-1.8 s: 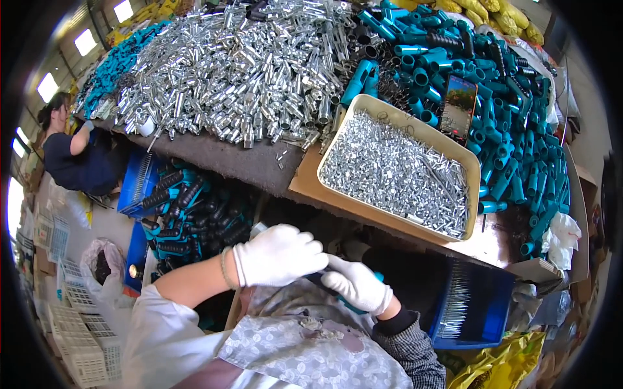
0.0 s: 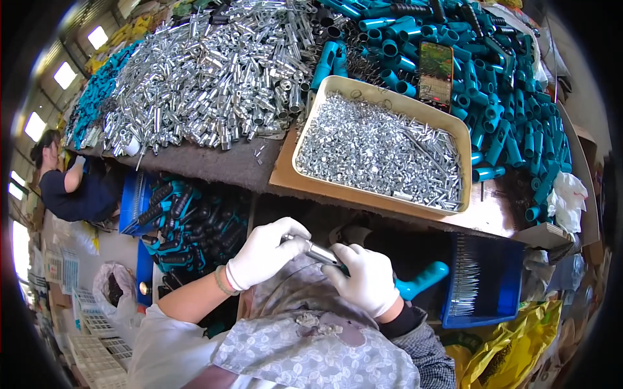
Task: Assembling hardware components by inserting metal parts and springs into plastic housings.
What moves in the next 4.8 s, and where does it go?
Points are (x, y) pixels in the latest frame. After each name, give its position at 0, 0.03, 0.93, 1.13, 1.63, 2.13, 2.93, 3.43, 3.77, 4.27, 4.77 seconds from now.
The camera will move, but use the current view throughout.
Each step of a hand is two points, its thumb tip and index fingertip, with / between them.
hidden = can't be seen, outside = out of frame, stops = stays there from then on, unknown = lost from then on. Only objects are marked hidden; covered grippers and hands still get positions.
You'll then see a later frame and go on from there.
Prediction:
teal and black pistol-grip tool: (375, 279) (375, 282) (375, 285) (375, 278) (331, 266) (331, 273) (329, 253) (328, 238) (161, 239) (219, 333) hidden
left hand: (304, 247)/(307, 241) (303, 249)/(307, 244) (297, 267)/(302, 249) (299, 267)/(310, 270) (322, 278)/(331, 246) (331, 274)/(332, 257) (339, 258)/(333, 249) (326, 254)/(326, 234) (151, 263)/(144, 234) (236, 337)/(235, 319) (263, 187)/(267, 167)
right hand: (327, 272)/(332, 255) (327, 275)/(331, 258) (329, 280)/(334, 261) (342, 280)/(342, 259) (370, 227)/(363, 229) (333, 219)/(332, 216) (332, 241)/(333, 236) (369, 215)/(359, 215) (372, 230)/(363, 231) (357, 242)/(353, 243) (347, 180)/(337, 175)

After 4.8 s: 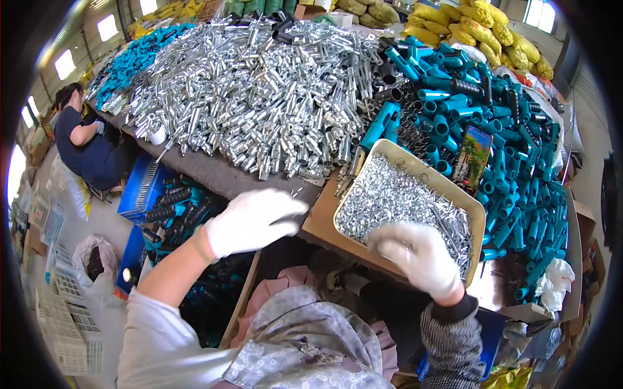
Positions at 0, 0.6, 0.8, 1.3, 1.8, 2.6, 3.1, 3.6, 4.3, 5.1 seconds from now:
silver metal barrel sleeve: hidden (338, 157) (285, 182) (287, 243) (338, 298) (327, 308) (321, 307) (331, 313) (325, 276) (350, 307)
silver stepped inner tube: hidden hidden hidden (340, 245) (391, 296) hidden hidden hidden hidden hidden
left hand: (290, 230)/(298, 210) (333, 159)/(329, 148) (284, 190)/(290, 171) (297, 265)/(302, 238) (342, 312)/(343, 287) (337, 323)/(341, 304) (336, 328)/(339, 304) (344, 336)/(347, 310) (349, 293)/(345, 270) (360, 323)/(386, 295)
right hand: (379, 248)/(370, 241) (340, 97)/(340, 100) (342, 86)/(343, 87) (376, 259)/(376, 246) (360, 303)/(365, 289) (419, 203)/(415, 193) (411, 186)/(413, 181) (391, 187)/(404, 178) (422, 256)/(417, 253) (376, 319)/(361, 298)

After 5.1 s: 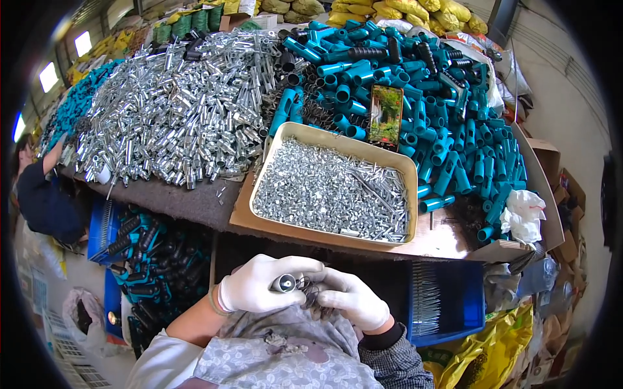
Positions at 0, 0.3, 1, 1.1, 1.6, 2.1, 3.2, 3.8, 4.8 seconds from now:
silver metal barrel sleeve: (286, 283) (275, 208) (286, 257) (297, 262) (311, 302) (309, 305) (310, 309) (304, 301) (280, 280)
silver stepped inner tube: hidden hidden (305, 276) (319, 280) (331, 304) (326, 309) (327, 307) (321, 297) (298, 269)
dark coil spring: (311, 285) (312, 258) hidden hidden hidden hidden (337, 307) (331, 295) (309, 262)
thin steel plunger rod: hidden hidden hidden hidden hidden hidden hidden (424, 294) (291, 295)
left hand: (302, 297)/(317, 265) (288, 217)/(291, 209) (273, 239)/(274, 227) (290, 257)/(292, 244) (310, 312)/(315, 298) (310, 316)/(318, 300) (313, 318)/(313, 302) (305, 313)/(306, 297) (282, 296)/(278, 269)
right hand: (319, 291)/(302, 275) (327, 267)/(318, 255) (312, 280)/(302, 268) (327, 282)/(316, 270) (343, 295)/(322, 293) (329, 313)/(324, 304) (420, 319)/(420, 319) (421, 297)/(420, 295) (298, 302)/(298, 297)

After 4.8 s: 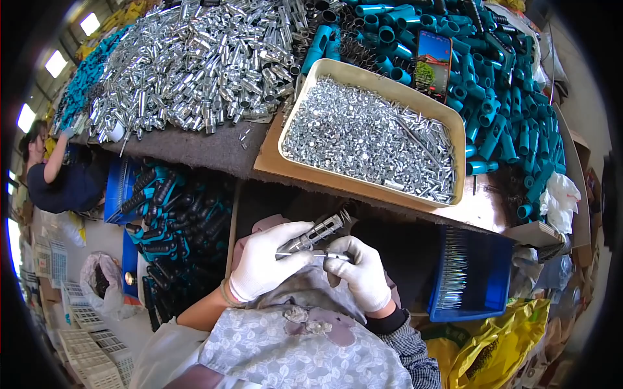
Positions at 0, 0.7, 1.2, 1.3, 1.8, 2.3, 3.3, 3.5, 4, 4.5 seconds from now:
silver metal barrel sleeve: (310, 237) (314, 238) (298, 246) (302, 250) (295, 254) (308, 263) (315, 247) (317, 248) (318, 247) (328, 254)
silver stepped inner tube: (331, 225) (335, 225) (321, 239) (325, 246) (318, 250) (328, 262) (333, 243) (335, 246) (336, 244) (349, 250)
dark coil spring: (345, 217) (347, 219) (337, 235) (341, 244) (333, 248) hidden hidden hidden (348, 243) (362, 249)
thin steel plunger rod: (319, 255) (319, 253) (393, 236) (385, 247) (376, 246) (354, 261) hidden hidden hidden hidden
left hand: (310, 255)/(308, 224) (310, 254)/(309, 224) (300, 262)/(299, 236) (303, 264)/(301, 239) (295, 266)/(298, 244) (308, 278)/(311, 257) (311, 260)/(312, 240) (310, 262)/(310, 243) (312, 261)/(312, 242) (321, 267)/(322, 244)
right hand: (327, 263)/(328, 257) (328, 257)/(328, 253) (410, 244)/(410, 241) (404, 249)/(403, 245) (388, 252)/(390, 246) (347, 269)/(349, 257) (353, 261)/(346, 246) (355, 257)/(342, 247) (492, 156)/(497, 153) (501, 124)/(517, 117)

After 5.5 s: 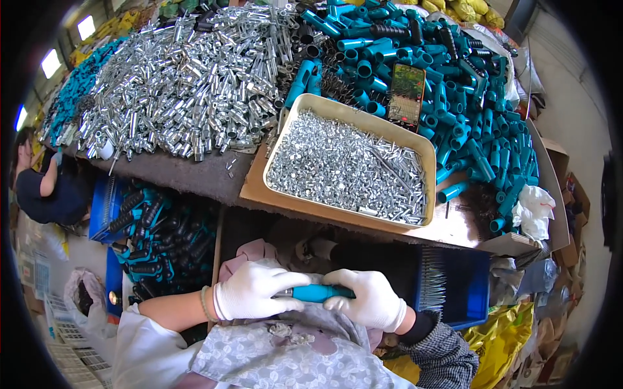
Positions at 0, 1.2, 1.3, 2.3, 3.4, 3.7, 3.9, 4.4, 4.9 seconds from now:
teal slotted plastic housing: (322, 293) (321, 287) (321, 287) (302, 277) (308, 283) (310, 272) (310, 267) stops
left hand: (300, 313)/(308, 286) (310, 303)/(317, 275) (310, 304)/(317, 275) (306, 292)/(307, 268) (307, 297)/(305, 276) (295, 285)/(310, 261) (297, 283)/(301, 255) (304, 285)/(308, 256) (303, 282)/(307, 255)
right hand: (327, 300)/(324, 278) (404, 193)/(405, 193) (404, 193)/(404, 192) (325, 280)/(325, 273) (320, 288)/(326, 278) (304, 276)/(317, 267) (375, 192)/(379, 189) (375, 186)/(380, 184) (388, 179)/(387, 178)

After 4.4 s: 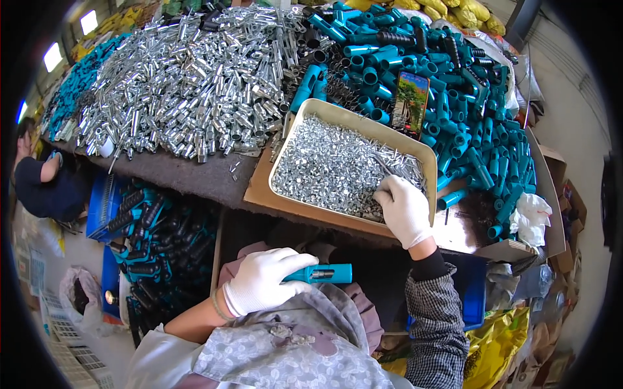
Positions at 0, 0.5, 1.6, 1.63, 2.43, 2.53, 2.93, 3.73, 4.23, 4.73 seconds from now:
teal slotted plastic housing: (320, 274) (318, 273) (315, 275) (315, 275) (333, 277) (335, 276) (326, 261) (322, 241) (327, 249) (257, 233)
left hand: (307, 289)/(312, 262) (306, 287)/(311, 260) (304, 277)/(328, 243) (304, 277)/(328, 244) (313, 286)/(326, 256) (311, 288)/(328, 266) (315, 281)/(318, 252) (314, 267)/(312, 238) (313, 278)/(316, 250) (238, 241)/(265, 241)
right hand: (378, 194)/(383, 191) (390, 187)/(389, 186) (323, 281)/(326, 260) (324, 284)/(326, 260) (379, 214)/(382, 211) (383, 203)/(387, 200) (394, 191)/(393, 189) (326, 257)/(336, 250) (312, 261)/(320, 240) (343, 105)/(342, 104)

